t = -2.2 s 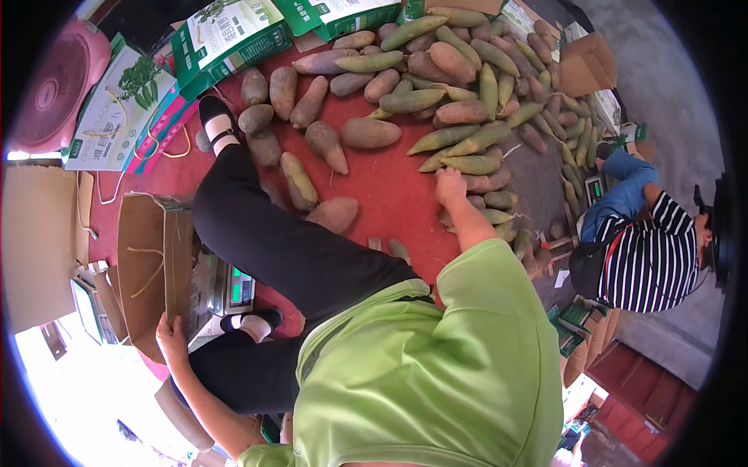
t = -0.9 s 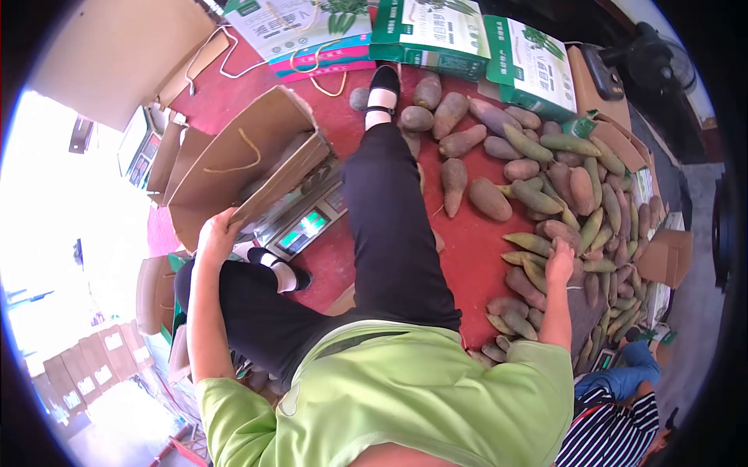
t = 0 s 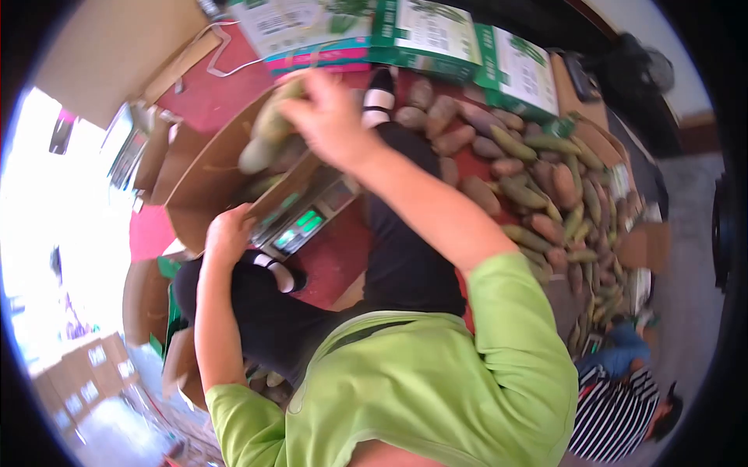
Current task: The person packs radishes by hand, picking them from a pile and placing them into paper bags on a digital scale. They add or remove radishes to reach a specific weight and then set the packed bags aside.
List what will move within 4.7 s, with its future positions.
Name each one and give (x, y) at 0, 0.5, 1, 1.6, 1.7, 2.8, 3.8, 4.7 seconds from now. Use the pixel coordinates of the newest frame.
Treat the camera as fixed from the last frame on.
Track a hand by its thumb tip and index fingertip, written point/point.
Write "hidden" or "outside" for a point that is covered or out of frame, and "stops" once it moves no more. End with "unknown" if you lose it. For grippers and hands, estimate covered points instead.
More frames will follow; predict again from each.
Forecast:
green radish: (530, 268) (530, 268) (530, 268) (537, 273) (537, 272) (479, 147) hidden hidden
right hand: (283, 106)/(284, 86) (476, 168)/(475, 160) (463, 307)/(463, 307) (519, 261)/(522, 248) (518, 265)/(519, 254) (502, 149)/(509, 129) (463, 292)/(465, 291) (488, 246)/(502, 239)

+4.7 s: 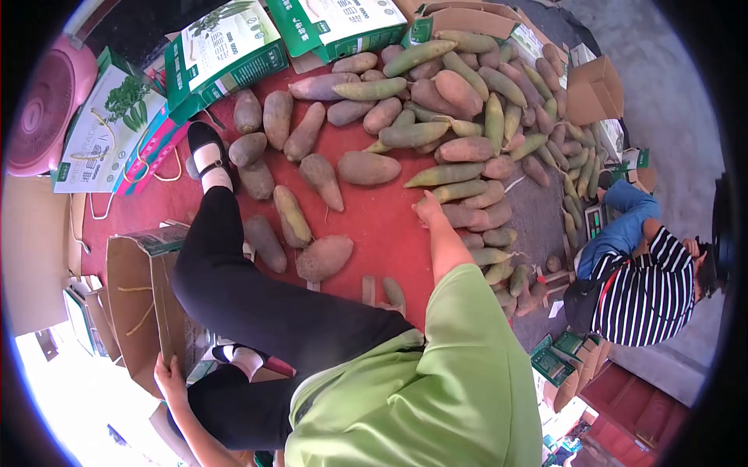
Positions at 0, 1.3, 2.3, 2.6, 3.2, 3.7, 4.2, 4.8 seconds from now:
tapered green radish: (459, 190) (392, 205) (143, 325) hidden hidden hidden hidden hidden
long green radish: (487, 256) (487, 256) (487, 256) (487, 256) (487, 256) (487, 256) (485, 254) (470, 245)
left hand: (172, 356)/(169, 350) (173, 360)/(160, 346) (147, 370)/(145, 363) (147, 366)/(145, 358) (146, 363)/(144, 355) (145, 364)/(145, 356) (151, 365)/(149, 359) (150, 367)/(148, 362)
right hand: (413, 206)/(425, 188) (411, 214)/(399, 201) (146, 230)/(143, 214) (357, 208)/(356, 197) (411, 278)/(412, 277) (460, 259)/(455, 240) (465, 271)/(457, 259) (446, 252)/(448, 232)

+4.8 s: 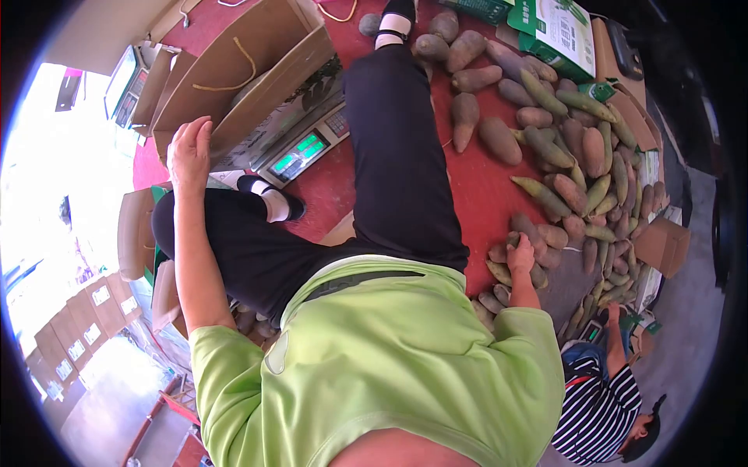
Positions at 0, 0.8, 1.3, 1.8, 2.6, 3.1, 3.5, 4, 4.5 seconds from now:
long green radish: (525, 259) outside (258, 44) hidden hidden hidden hidden hidden hidden
reddish-brown radish: (526, 228) (526, 228) (526, 228) (526, 228) (526, 228) (526, 228) (527, 238) (521, 237) (513, 241)
left hand: (207, 123)/(206, 119) (194, 128)/(195, 125) (192, 126)/(194, 122) (199, 127)/(200, 122) (202, 126)/(204, 121) (202, 122)/(204, 120) (200, 125)/(203, 122) (209, 125)/(210, 125) (208, 124)/(210, 127)
right hand: (509, 248)/(521, 235) outside (428, 31)/(435, 17) (470, 222)/(474, 217) (455, 208)/(457, 204) (453, 216)/(455, 213) (513, 228)/(521, 218) (521, 244)/(534, 220) (516, 239)/(522, 229)

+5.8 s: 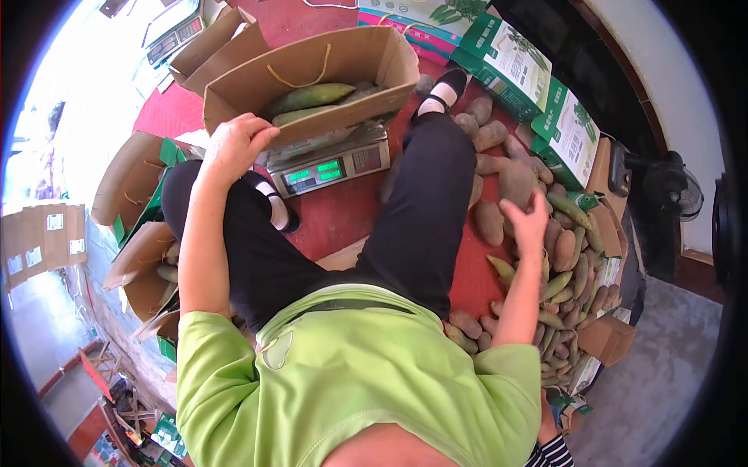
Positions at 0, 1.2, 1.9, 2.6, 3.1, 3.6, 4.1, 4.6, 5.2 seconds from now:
reddish-brown radish: (517, 186) (286, 109) stops
left hand: (274, 132)/(269, 131) (282, 124)/(279, 120) (288, 125)/(287, 120) (288, 123)/(290, 116) (277, 112)/(281, 105) (197, 148)/(201, 138) (195, 152)/(199, 144) (224, 132)/(225, 120) (230, 135)/(228, 121)
right hand: (506, 203)/(525, 184) (500, 174)/(500, 167) (420, 268)/(420, 267) (414, 264)/(412, 264) (413, 258)/(416, 257) (409, 253)/(409, 251) (414, 249)/(403, 251) (425, 271)/(424, 276) (428, 271)/(427, 273)

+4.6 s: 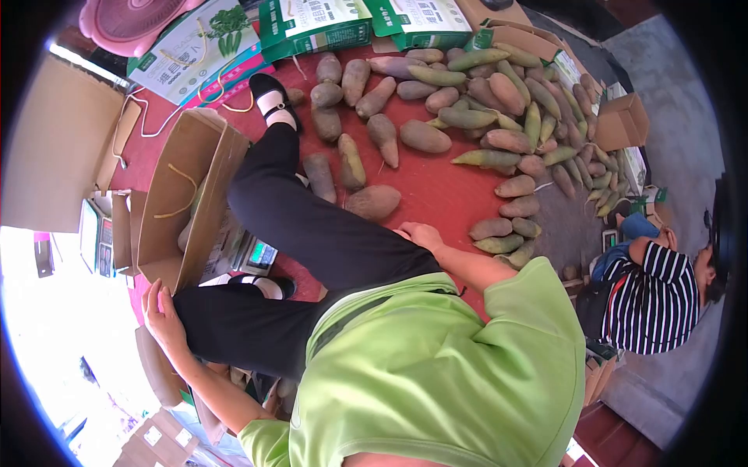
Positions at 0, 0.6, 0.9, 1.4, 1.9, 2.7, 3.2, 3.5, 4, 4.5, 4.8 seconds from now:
left hand: (161, 289)/(157, 281) (166, 287)/(160, 280) (167, 288)/(160, 282) (170, 289)/(162, 282) (171, 286)/(165, 280) (170, 284)/(166, 281) (170, 285)/(166, 282) (169, 292)/(164, 286) (157, 301)/(153, 297) (163, 334)/(160, 326) (173, 348)/(171, 340)
right hand: (394, 232)/(401, 234) (395, 230)/(400, 230) (396, 231)/(401, 229) (398, 236)/(398, 227) (398, 229)/(401, 227) (434, 242)/(435, 243) (432, 247)/(431, 248) (423, 236)/(421, 238) unknown

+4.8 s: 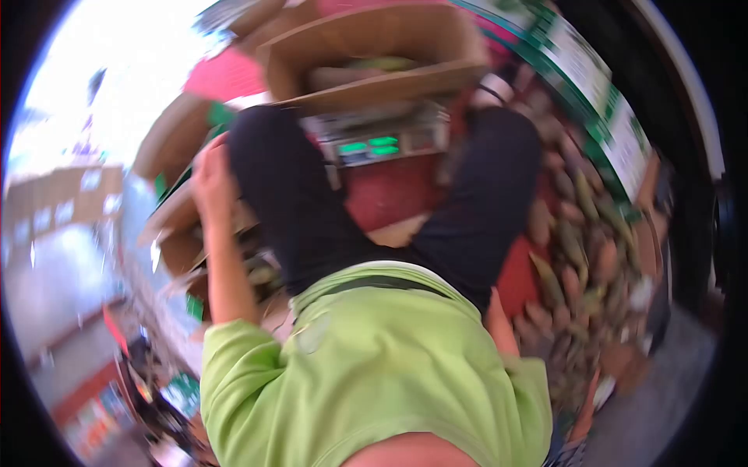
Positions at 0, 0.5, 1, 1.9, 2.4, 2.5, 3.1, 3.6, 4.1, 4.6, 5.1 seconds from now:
thick green radish: (571, 244) (571, 244) (571, 244) (561, 245) (534, 251) (541, 247) (571, 67) (414, 70) (414, 70) hidden hidden
left hand: (220, 145)/(224, 136) (266, 113)/(265, 99) (268, 112)/(265, 102) (268, 107)/(267, 100) (272, 109)/(266, 102) (271, 110)/(264, 103) (267, 115)/(258, 106) (264, 114)/(257, 104) (271, 115)/(259, 109) (206, 184)/(203, 169) (256, 298)/(254, 297)

